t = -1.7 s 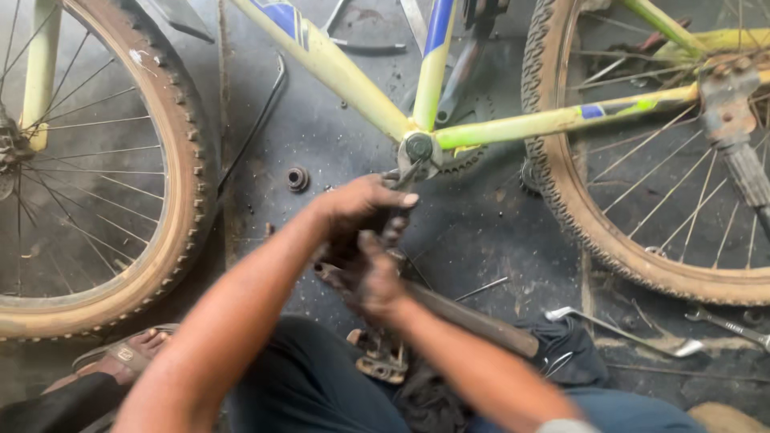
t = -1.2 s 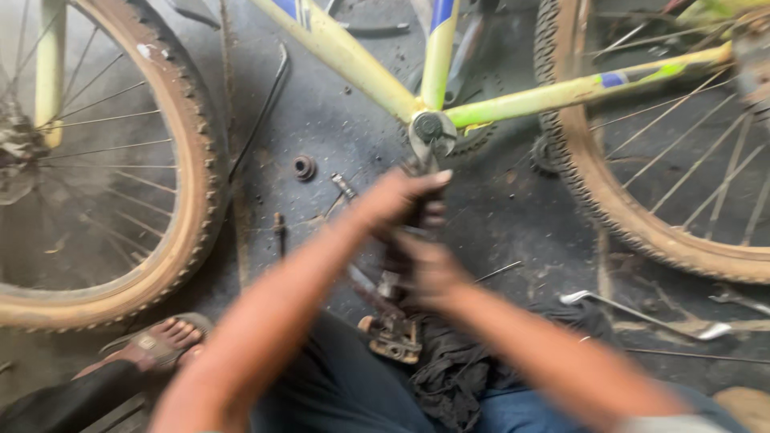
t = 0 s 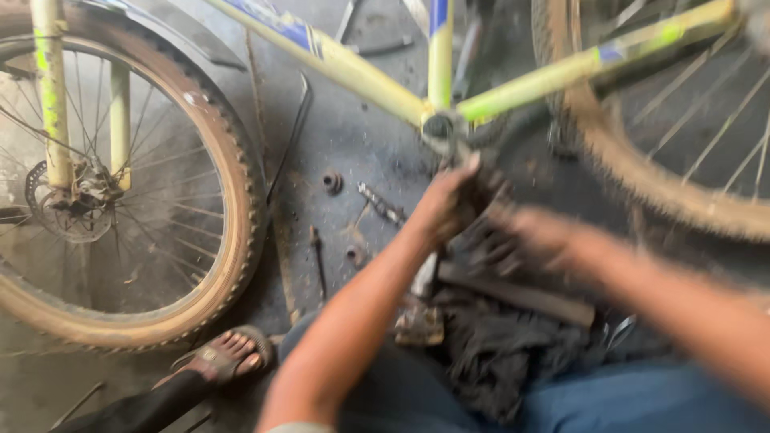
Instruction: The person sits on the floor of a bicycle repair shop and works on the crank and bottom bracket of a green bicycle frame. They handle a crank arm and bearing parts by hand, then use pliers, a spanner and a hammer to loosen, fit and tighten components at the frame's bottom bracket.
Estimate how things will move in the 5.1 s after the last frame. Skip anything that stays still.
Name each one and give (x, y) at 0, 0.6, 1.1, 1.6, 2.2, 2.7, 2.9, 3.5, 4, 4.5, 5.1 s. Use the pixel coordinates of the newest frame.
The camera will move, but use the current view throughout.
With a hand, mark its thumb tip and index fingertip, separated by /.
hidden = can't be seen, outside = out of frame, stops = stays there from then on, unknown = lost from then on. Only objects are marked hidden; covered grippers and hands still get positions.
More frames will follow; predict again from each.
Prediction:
steel slip-joint pliers: (463, 192) (430, 196) (465, 214) (349, 182) (329, 184) (338, 178) (346, 174) (496, 189) (477, 178) (477, 185) (435, 194)
black bottom bracket cup: (438, 127) (433, 127) (440, 123) (440, 122) (454, 115) (448, 119) (430, 130) stops
left hand: (475, 156)/(483, 160) (447, 174)/(445, 177) (450, 182)/(460, 173) (294, 151)/(302, 159) (283, 156)/(295, 148) (294, 153)/(306, 141) (316, 149)/(329, 141) (485, 167)/(507, 167) (463, 162)/(482, 153) (483, 162)/(489, 175) (459, 176)/(452, 182)
right hand: (485, 208)/(470, 240) (415, 223)/(395, 232) (483, 241)/(476, 239) (460, 128)/(464, 104) (468, 110)/(488, 100) (471, 111)/(481, 101) (459, 121)/(468, 94) (499, 226)/(496, 234) (502, 217)/(472, 228) (497, 220)/(468, 248) (430, 220)/(401, 236)

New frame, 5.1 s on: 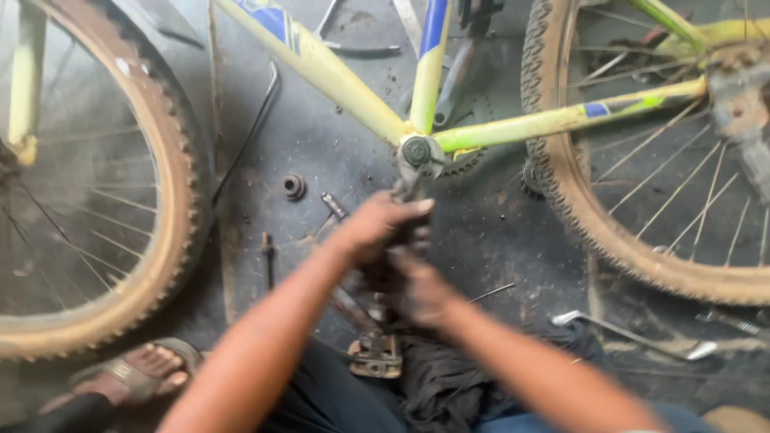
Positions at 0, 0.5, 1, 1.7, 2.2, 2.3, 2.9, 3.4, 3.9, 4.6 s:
steel slip-joint pliers: (407, 216) (415, 214) (430, 213) (401, 216) (423, 238) (420, 242) (417, 230) (422, 212) (420, 229) (396, 270)
black bottom bracket cup: (416, 152) (420, 149) (418, 149) (413, 151) (424, 166) (421, 174) (417, 165) (420, 149) (420, 159) (418, 160)
left hand: (434, 202)/(425, 206) (440, 196)/(431, 200) (448, 191)/(446, 203) (425, 202)/(418, 212) (408, 170)/(439, 188) (390, 172)/(433, 197) (406, 161)/(432, 182) (411, 155)/(433, 167) (405, 152)/(436, 178) (365, 213)/(404, 222)
right hand: (398, 243)/(365, 254) (381, 253)/(369, 258) (444, 246)/(413, 267) (393, 249)/(373, 264) (400, 245)/(372, 269) (396, 250)/(368, 280) (402, 245)/(383, 275) (410, 260)/(394, 276) (408, 285)/(392, 297) (458, 334)/(467, 304)

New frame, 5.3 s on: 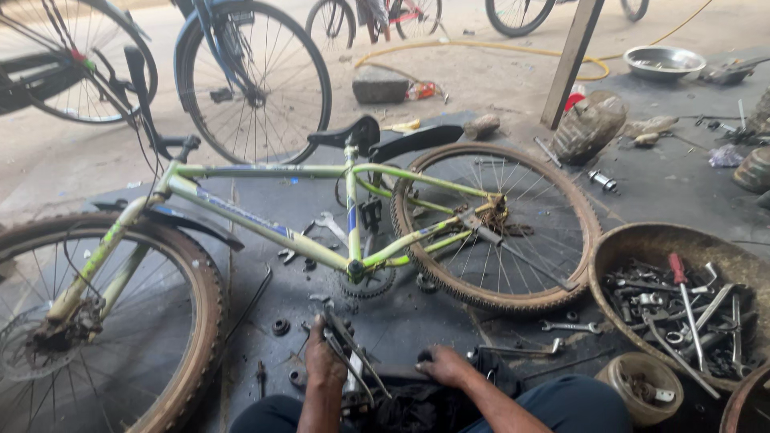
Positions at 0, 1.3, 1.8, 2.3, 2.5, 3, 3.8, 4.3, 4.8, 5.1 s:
right hand: (407, 364)/(411, 355) (407, 367)/(413, 358) (407, 362)/(411, 354) (412, 370)/(417, 359) (413, 369)/(418, 359) (412, 368)/(418, 361) (411, 369)/(417, 360) (406, 356)/(413, 339) (412, 330)/(431, 291) (429, 273)/(459, 228)

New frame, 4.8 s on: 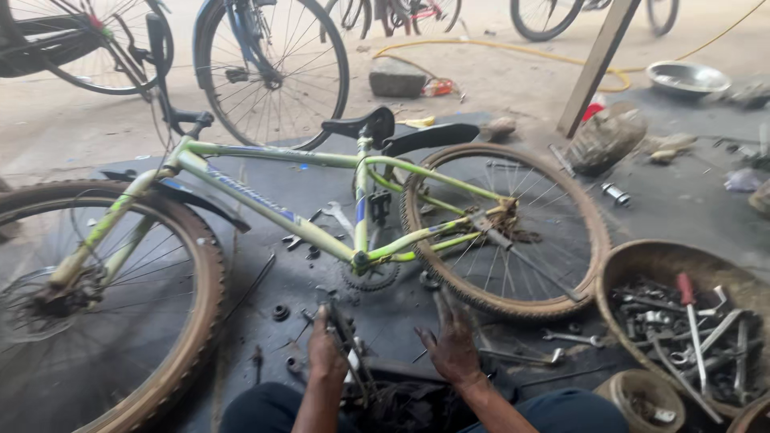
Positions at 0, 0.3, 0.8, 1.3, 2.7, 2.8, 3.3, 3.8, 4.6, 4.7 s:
steel slip-joint pliers: (345, 340) (350, 342) (353, 344) (350, 345) (363, 334) (369, 332) (378, 299) stops
left hand: (320, 303)/(342, 307) (321, 305)/(342, 308) (325, 306)/(344, 308) (323, 310)/(343, 315) (344, 302)/(361, 309) (349, 299)/(367, 305) (361, 272)/(381, 279) (360, 273)/(376, 280) stops
right hand: (415, 327)/(437, 289) (444, 269)/(480, 227) (421, 330)/(427, 299) (409, 389)/(412, 365) (403, 359)/(402, 360) (401, 353)/(395, 359) (392, 326)/(389, 331) (402, 306)/(401, 313) (393, 309)/(367, 327) (385, 313)/(362, 334)

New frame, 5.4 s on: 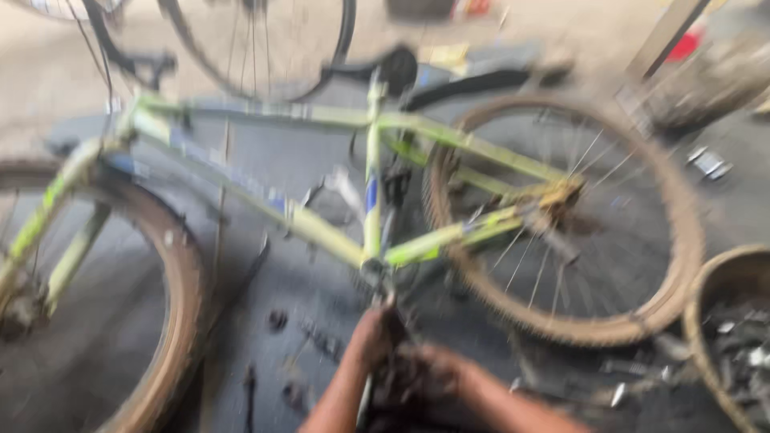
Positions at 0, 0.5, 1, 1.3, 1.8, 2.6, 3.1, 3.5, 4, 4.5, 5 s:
steel slip-joint pliers: (387, 325) (404, 311) (374, 322) (406, 311) (374, 327) (466, 350) (465, 344) stops
small open-ended spanner: (626, 367) (626, 367) (626, 367) (626, 367) (626, 367) (626, 367) (626, 367) (626, 367) (626, 367) (593, 378) (544, 400)
left hand: (394, 287)/(401, 295) (406, 289)/(414, 299) (383, 304)/(379, 315) (403, 289)/(411, 300) (387, 300)/(387, 311) (371, 316)/(358, 306) (368, 365)/(353, 354) (372, 378)/(358, 367) (364, 375)/(353, 360) (372, 376)/(359, 358) (394, 383)/(377, 362)
right hand: (400, 341)/(383, 359) (423, 331)/(406, 363) (364, 341)/(334, 359) (416, 335)/(398, 360) (366, 342)/(342, 359) (454, 372)/(460, 377) (535, 343)/(537, 345) (523, 355)/(531, 353) (589, 361)/(598, 348) (550, 359)/(550, 350) (524, 348)/(525, 341)

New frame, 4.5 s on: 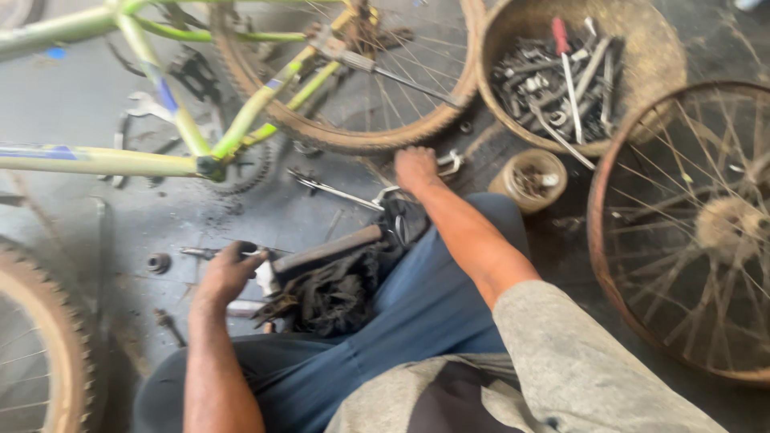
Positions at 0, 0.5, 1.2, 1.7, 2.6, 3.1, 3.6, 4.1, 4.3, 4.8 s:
small open-ended spanner: (440, 164) (410, 199) (375, 229) (325, 218) (248, 176) (250, 177) (252, 170) (245, 164) (246, 163) (225, 183)
wooden-handled hammer: (313, 255) (313, 255) (313, 255) (313, 255) (313, 255) (313, 255) (297, 255) (302, 230) (324, 177) (278, 155)
left hand: (267, 255)/(255, 250) (285, 249)/(267, 243) (366, 263)/(375, 237) (318, 230)/(316, 225) (255, 180)/(252, 177) (252, 178)/(249, 178) (252, 175)/(248, 174) (239, 167)/(238, 166) (240, 166)/(238, 165) (228, 177)/(227, 172)
right hand: (404, 167)/(403, 160) (376, 167)/(378, 162) (338, 197)/(328, 188) (336, 208)/(337, 214) (358, 210)/(369, 190) (339, 258)/(331, 234) (339, 260)/(334, 242) (351, 233)/(350, 211) (356, 206)/(357, 186) (315, 178)/(319, 157)

